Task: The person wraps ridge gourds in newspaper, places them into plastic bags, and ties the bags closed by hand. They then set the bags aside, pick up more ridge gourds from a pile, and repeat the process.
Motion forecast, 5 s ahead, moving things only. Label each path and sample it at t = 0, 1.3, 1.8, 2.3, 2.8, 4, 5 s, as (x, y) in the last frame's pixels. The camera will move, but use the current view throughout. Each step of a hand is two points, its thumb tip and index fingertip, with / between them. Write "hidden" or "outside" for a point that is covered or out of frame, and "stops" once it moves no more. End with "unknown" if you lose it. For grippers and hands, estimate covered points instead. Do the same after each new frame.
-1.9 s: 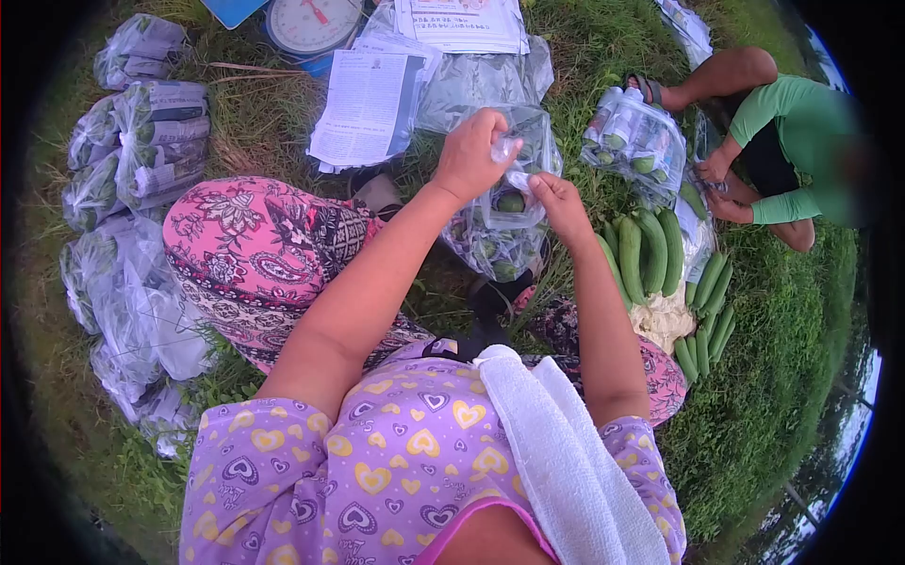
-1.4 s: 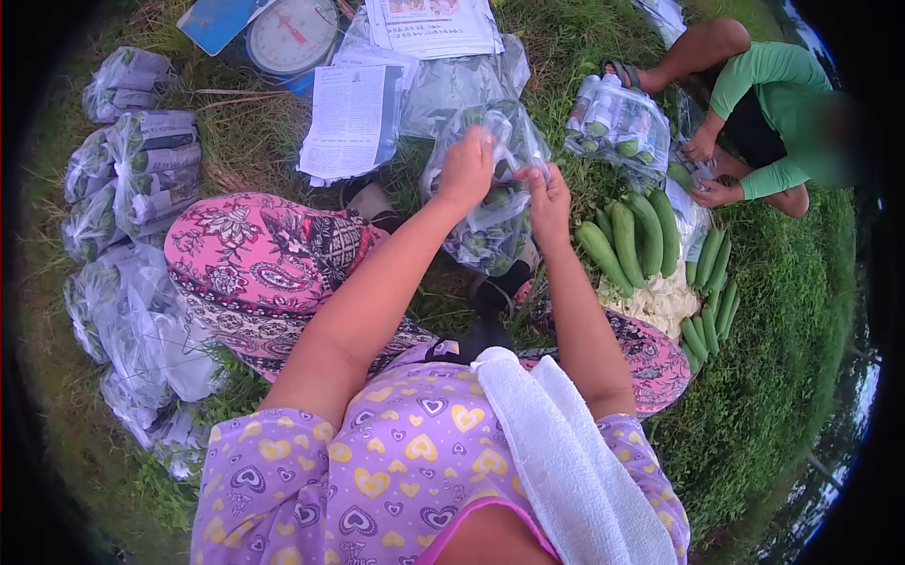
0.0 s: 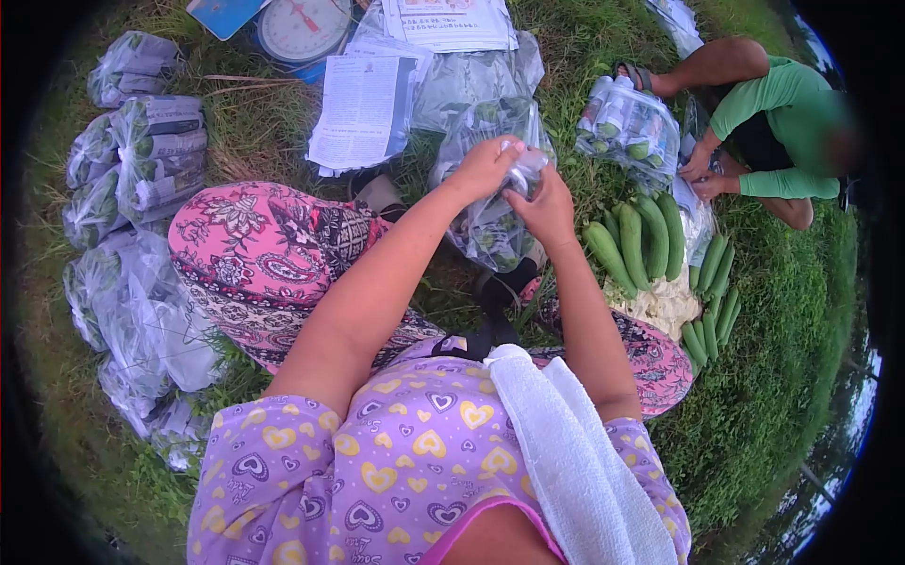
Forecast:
knotted clear bag of wrapped gourds: (491, 184) (475, 188) (490, 180) (497, 177) (515, 170) (528, 175) (509, 182)
left hand: (523, 144)/(520, 155) (511, 164)/(510, 162) (520, 175)/(509, 174) (506, 195)/(500, 199) (512, 188)/(497, 191) (518, 180)/(511, 201) (538, 144)/(530, 170)
right hand: (509, 193)/(530, 158) (520, 150)/(510, 154) (530, 163)/(544, 161) (529, 128)/(541, 132) (539, 118)/(543, 124) (541, 126)/(562, 136) (511, 176)/(514, 169)

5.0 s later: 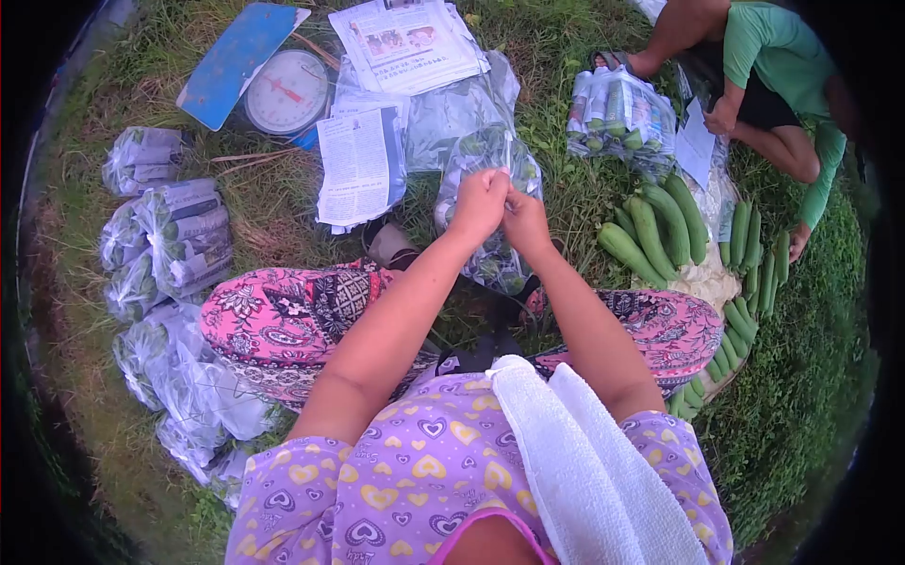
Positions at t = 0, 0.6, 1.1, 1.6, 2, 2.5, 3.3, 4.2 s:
knotted clear bag of wrapped gourds: (489, 212) (487, 212) (470, 216) (469, 217) (473, 214) (479, 214) (492, 209) (498, 207)
left hand: (503, 169)/(504, 195) (480, 182)/(491, 185) (501, 208)/(503, 202) (492, 188)/(495, 200) (487, 189)/(495, 190) (495, 199)/(497, 196) (489, 202)/(483, 198) (491, 202)/(484, 192)
right hand: (493, 204)/(495, 196) (521, 188)/(514, 189) (486, 176)/(487, 182) (509, 200)/(501, 182) (502, 169)/(511, 173) (517, 214)/(515, 206) (499, 197)/(497, 190) (498, 202)/(496, 190)

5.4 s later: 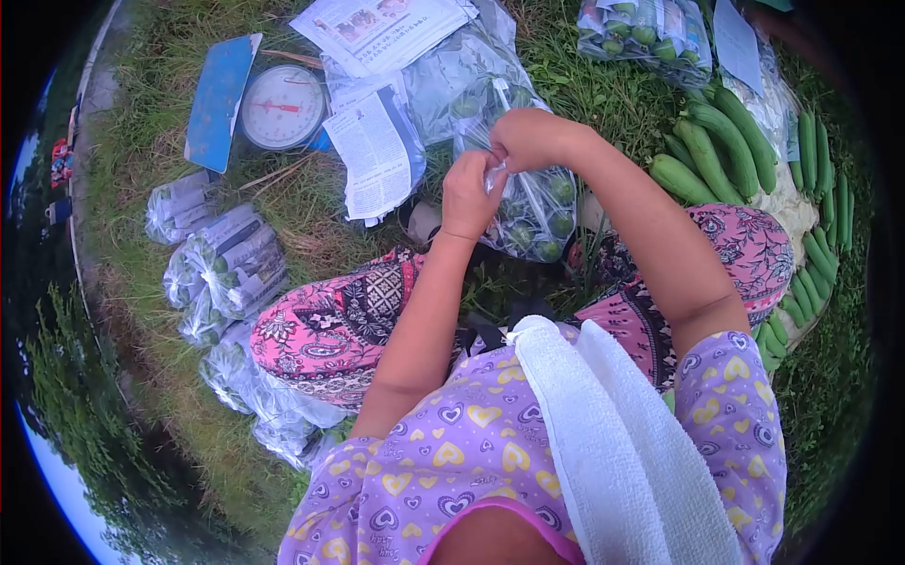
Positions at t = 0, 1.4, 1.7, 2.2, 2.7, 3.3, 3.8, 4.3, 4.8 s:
knotted clear bag of wrapped gourds: (515, 172) (510, 169) (516, 168) (518, 169) (520, 170) (522, 170) (533, 142) (525, 148) (369, 128)
left hand: (502, 170)/(491, 163) (516, 188)/(488, 181) (504, 181)/(489, 171) (505, 181)/(490, 175) (514, 188)/(501, 202) (514, 193)/(491, 176) (508, 158)/(494, 149) (506, 150)/(498, 159) (301, 139)/(308, 152)
right hand: (515, 164)/(510, 156) (507, 151)/(498, 151) (518, 158)/(510, 160) (512, 166)/(507, 155) (516, 150)/(514, 145) (513, 140)/(501, 132) (560, 156)/(548, 166) (550, 180)/(533, 190) (435, 199)/(411, 212)

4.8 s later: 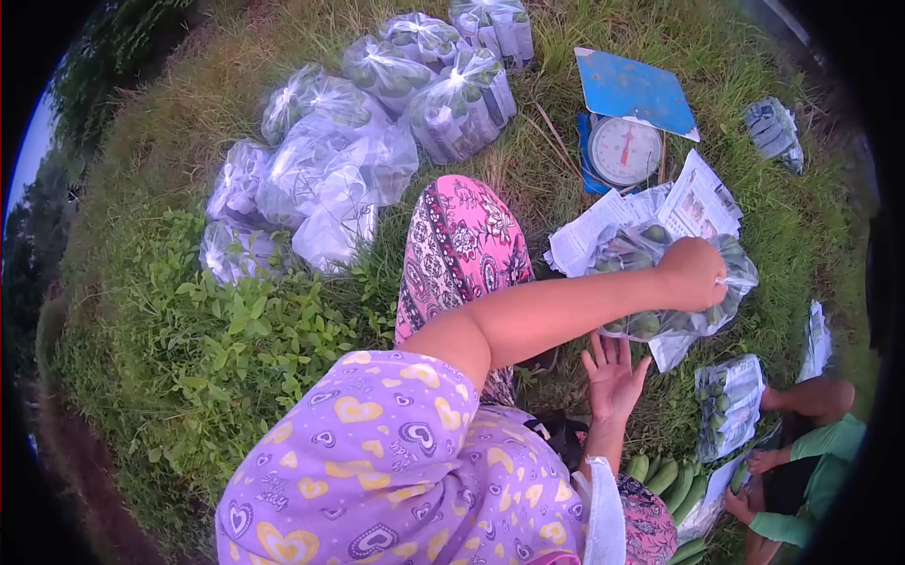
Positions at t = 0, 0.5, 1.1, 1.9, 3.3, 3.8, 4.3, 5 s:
knotted clear bag of wrapped gourds: (672, 282) (507, 97) (393, 229) (397, 238) stops
white bag of plastic packs: (337, 219) (337, 219) (337, 219) (334, 213) (310, 203) (257, 182) (549, 23) (785, 289)
large empty clear plastic bag: (361, 155) (361, 155) (361, 155) (361, 160) (344, 156) (298, 94) outside (829, 286)
left hand: (720, 292)/(703, 285) (570, 31)/(540, 39) (398, 191)/(389, 207) (314, 209)/(315, 213) (253, 187)/(257, 182) (186, 70)/(193, 61) unknown
right hand: (651, 356)/(622, 330) (691, 362)/(678, 335) (688, 360)/(680, 341) (636, 357)/(634, 345) (680, 401)/(689, 374) (680, 385)/(686, 357) (693, 441)/(708, 412) (705, 467)/(728, 434)

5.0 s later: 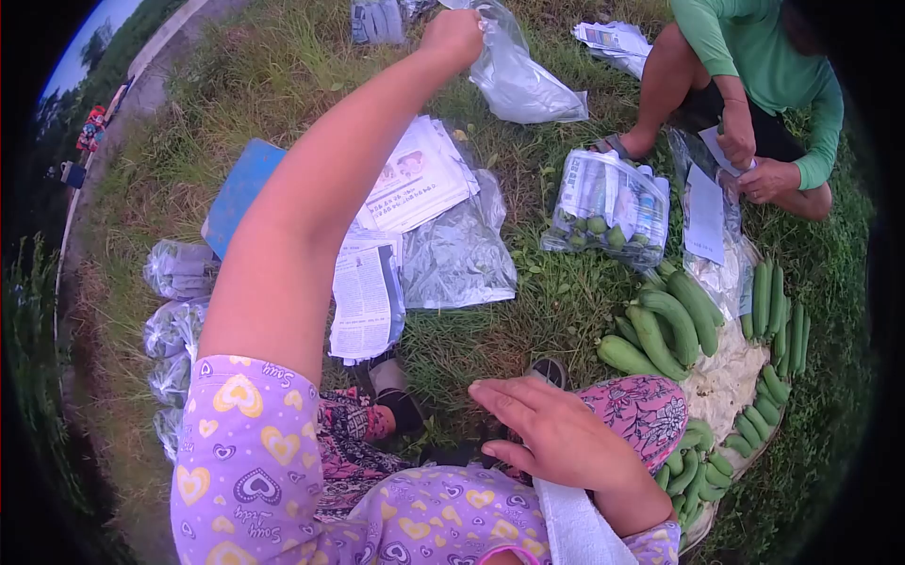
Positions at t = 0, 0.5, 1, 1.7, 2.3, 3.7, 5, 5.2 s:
large empty clear plastic bag: (488, 35) (323, 98) (320, 268) (459, 347) (403, 396) (388, 353) stops
clear bag of newspaper-wrapped gourds: (608, 208) (608, 208) (608, 208) (608, 208) (608, 208) (594, 224) (559, 256) (481, 247)
left hand: (476, 28)/(475, 24) (133, 168)/(143, 97) (239, 378)/(207, 349) (311, 413)/(305, 385) (354, 397)/(374, 394) (368, 426)/(368, 378) (387, 412)/(381, 386) (396, 416)/(394, 400)
right hand: (492, 447)/(483, 387) (577, 265)/(592, 235) (520, 236)/(518, 239) (498, 274)/(506, 283) (363, 397)/(376, 397) (625, 192)/(622, 179) (564, 178)/(593, 192) (463, 134)/(490, 159)

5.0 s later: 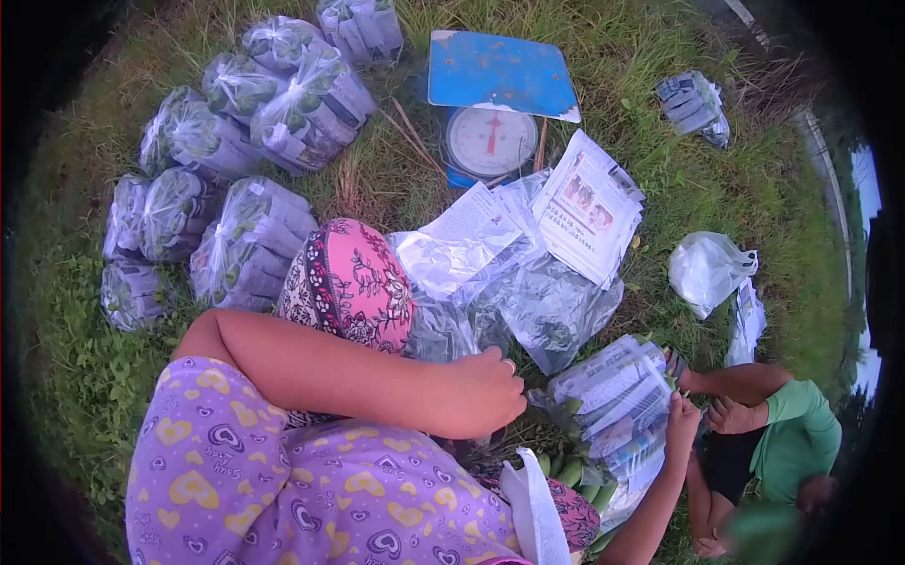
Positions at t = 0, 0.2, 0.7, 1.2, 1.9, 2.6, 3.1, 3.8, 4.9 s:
clear bag of newspaper-wrapped gourds: (611, 407) (613, 373) (551, 68) (512, 50) (530, 63) (530, 63) (536, 59) (532, 87) (488, 331)
left hand: (483, 424)/(501, 402) (481, 428)/(490, 415) (479, 375)/(480, 372) (477, 338)/(481, 333) (478, 380)/(495, 349) (461, 378)/(489, 346) (577, 60)/(561, 35) (592, 54)/(581, 53) (492, 326)/(481, 330)
right hand: (676, 392)/(673, 416) (706, 346)/(697, 374) (652, 10)/(633, 24) outside/(574, 1) (587, 29)/(598, 44) (508, 387)/(523, 360) (522, 440)/(543, 415) (541, 460)/(557, 437) (536, 364)/(541, 360)

